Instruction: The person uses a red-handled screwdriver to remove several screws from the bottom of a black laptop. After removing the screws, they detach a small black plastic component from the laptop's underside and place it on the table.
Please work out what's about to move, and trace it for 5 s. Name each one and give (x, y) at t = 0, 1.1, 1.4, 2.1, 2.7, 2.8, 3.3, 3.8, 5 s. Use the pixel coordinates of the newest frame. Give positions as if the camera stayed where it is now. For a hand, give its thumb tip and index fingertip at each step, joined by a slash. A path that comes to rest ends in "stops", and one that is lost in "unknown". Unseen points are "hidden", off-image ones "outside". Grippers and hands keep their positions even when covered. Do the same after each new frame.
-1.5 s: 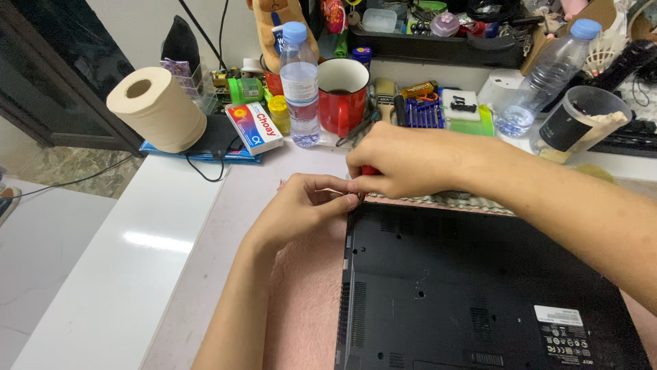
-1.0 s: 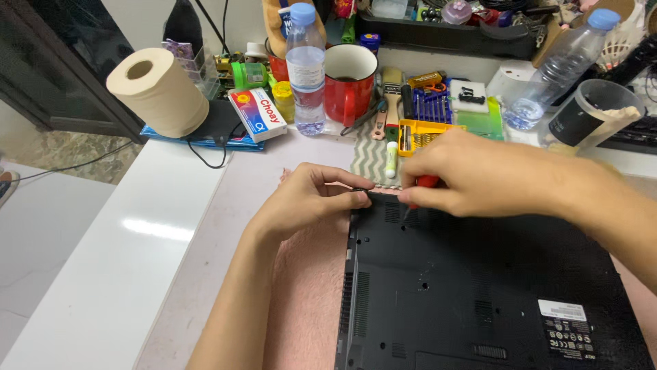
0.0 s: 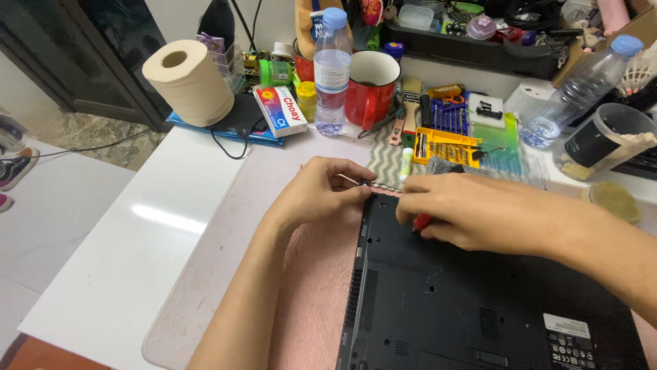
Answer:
red-handled screwdriver: (422, 221) (423, 224) (424, 225) (425, 225) (425, 224) (425, 222) (428, 220) (431, 218) (446, 169)
small dark magnet with screws: (362, 183) (374, 192) (377, 203) (378, 205) (396, 214) (401, 220) (412, 226) (408, 221) (406, 194)
left hand: (368, 192)/(375, 181) (380, 204)/(386, 190) (386, 221)/(392, 193) (385, 221)/(391, 193) (411, 237)/(417, 202) (409, 237)/(414, 208) (421, 243)/(431, 200) (418, 243)/(431, 191) (408, 201)/(420, 162)
right hand: (430, 238)/(414, 227) (399, 240)/(423, 210) (422, 241)/(413, 220) (404, 230)/(412, 213) (427, 228)/(415, 224) (415, 240)/(413, 218) (423, 227)/(414, 221) (413, 236)/(419, 219) (430, 178)/(434, 187)

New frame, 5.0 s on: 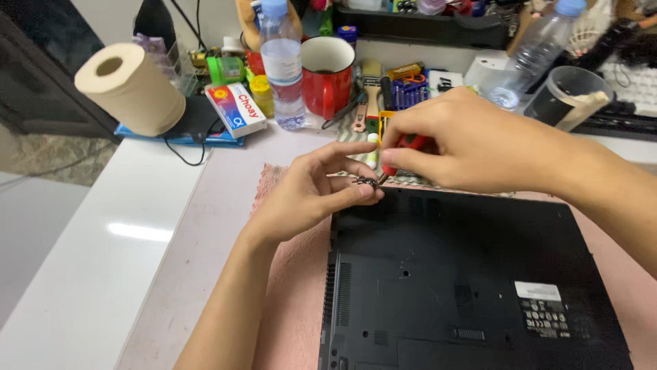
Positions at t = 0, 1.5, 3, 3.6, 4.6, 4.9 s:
red-handled screwdriver: (402, 152) (377, 172) (355, 232) (347, 234) stops
small dark magnet with screws: (365, 182) (327, 150) hidden hidden (328, 241) (333, 239)
left hand: (368, 189)/(376, 148) (327, 156)/(330, 144) (338, 246)/(344, 238) (343, 244)/(336, 227) (343, 250)/(317, 201) (344, 250)/(318, 197)
right hand: (387, 163)/(392, 172) (365, 189)/(363, 175) (366, 223)/(357, 232) (345, 253)/(340, 237) (364, 235)/(335, 228) (333, 232)/(335, 227)

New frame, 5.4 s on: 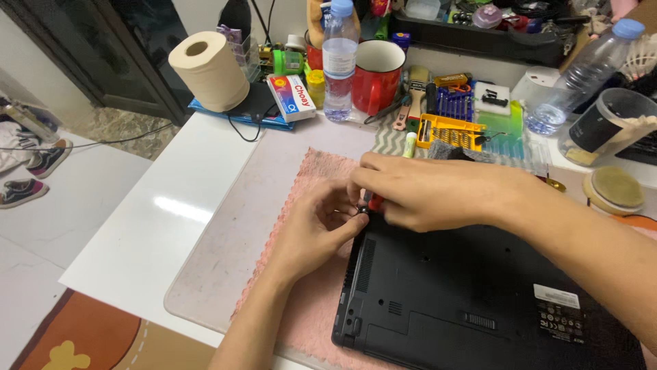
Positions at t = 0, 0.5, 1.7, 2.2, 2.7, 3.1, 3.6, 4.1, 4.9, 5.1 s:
red-handled screwdriver: (375, 202) hidden (372, 197) (385, 185) (443, 211) (461, 215) (467, 211) (454, 222) stops
small dark magnet with screws: (361, 210) hidden (363, 203) (365, 207) (372, 219) (367, 215) (351, 206) (340, 199) (346, 196) (344, 203)
left hand: (370, 221)/(361, 189) (372, 216)/(365, 202) (367, 213)/(366, 186) (364, 215)/(368, 187) (374, 228)/(378, 210) (374, 225)/(377, 207) (358, 209)/(363, 202) (347, 200)/(351, 201) (348, 199)/(351, 186) (350, 210)/(349, 198)
right hand: (379, 213)/(365, 195) (368, 217)/(364, 204) (370, 189)/(378, 197) (370, 193)/(386, 198) (427, 217)/(426, 222) (450, 232)/(448, 212) (460, 221)/(451, 184) (452, 242)/(469, 213) (449, 245)/(460, 218) (454, 242)/(457, 223)

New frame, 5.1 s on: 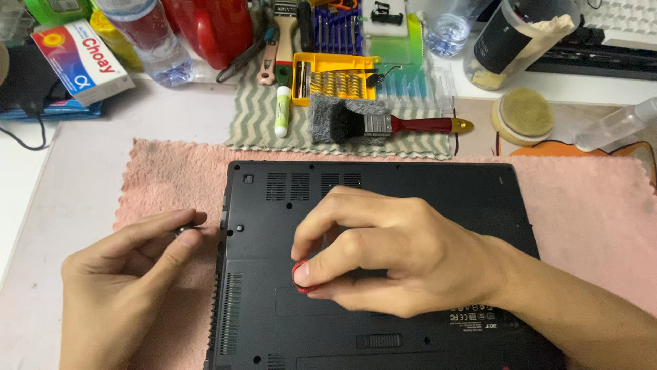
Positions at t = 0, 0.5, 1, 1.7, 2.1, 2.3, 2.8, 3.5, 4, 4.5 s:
red-handled screwdriver: (302, 277) (311, 280) (302, 287) (290, 293) (303, 278) (313, 277) (287, 292) (299, 287) (305, 277) (300, 286)
small dark magnet with screws: (186, 229) (196, 232) (182, 228) (175, 235) (171, 239) (184, 228) (215, 257) (291, 294) stops
left hand: (196, 237)/(194, 218) (212, 241)/(203, 225) (190, 236)/(196, 214) (174, 243)/(185, 219) (184, 248)/(192, 222) (189, 245)/(194, 212) (224, 271)/(220, 247) (295, 306)/(296, 285) (295, 305)/(289, 290) (297, 305)/(295, 285)
right hand: (312, 294)/(302, 280) (294, 313)/(326, 277) (303, 306)/(314, 281) (319, 282)/(289, 290) (329, 270)/(315, 266) (330, 289)/(322, 259) (312, 287)/(278, 273) (316, 276)/(292, 277) (315, 287)/(291, 256) (311, 293)/(299, 280)

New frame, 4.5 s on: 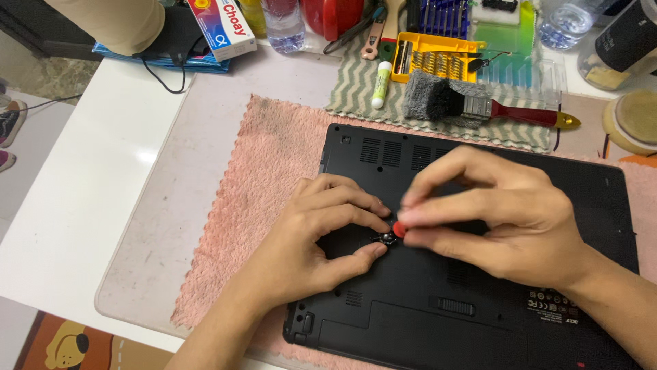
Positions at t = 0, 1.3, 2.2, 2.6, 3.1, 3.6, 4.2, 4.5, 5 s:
red-handled screwdriver: (401, 227) (421, 199) (433, 179) (434, 182) (397, 258) (245, 366) (265, 352) (276, 341) hidden
small dark magnet with screws: (386, 238) (389, 228) (380, 237) (359, 234) (339, 206) (282, 260) (223, 316) (229, 325) (240, 340)
left hand: (387, 249)/(387, 232) (384, 242)/(388, 217) (378, 249)/(370, 232) (373, 255)/(375, 228) (348, 222)/(354, 202) (253, 260)/(269, 245) (223, 338)/(238, 312) (217, 318)/(234, 303) outside/(245, 344)
right hand: (408, 237)/(404, 220) (416, 216)/(419, 158) (443, 178)/(442, 140) (444, 188)/(457, 153) (399, 279)/(412, 229) outside/(236, 365) outside/(267, 355) (254, 367)/(297, 339) (247, 369)/(279, 343)

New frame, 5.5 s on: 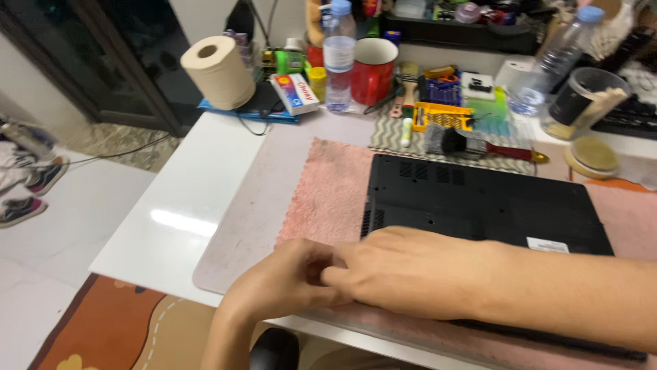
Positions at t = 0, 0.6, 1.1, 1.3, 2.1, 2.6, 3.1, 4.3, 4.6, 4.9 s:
small dark magnet with screws: hidden hidden hidden hidden hidden hidden hidden (345, 234) (344, 225) (337, 214)
left hand: (343, 295)/(328, 293) (329, 300)/(326, 292) (340, 292)/(332, 292) (340, 292)/(334, 292) (352, 300)/(332, 290) (348, 294)/(342, 290) (350, 297)/(330, 287) (354, 247)/(361, 232) (349, 233)/(356, 223) (341, 220)/(351, 211)
right hand: (349, 293)/(363, 292) (326, 305)/(353, 279) (354, 287)/(347, 289) (362, 277)/(357, 283) (320, 306)/(349, 269) (367, 289)/(349, 280) (339, 289)/(355, 276) (354, 224)/(368, 223) (360, 217)/(365, 215) (372, 207)/(361, 206)

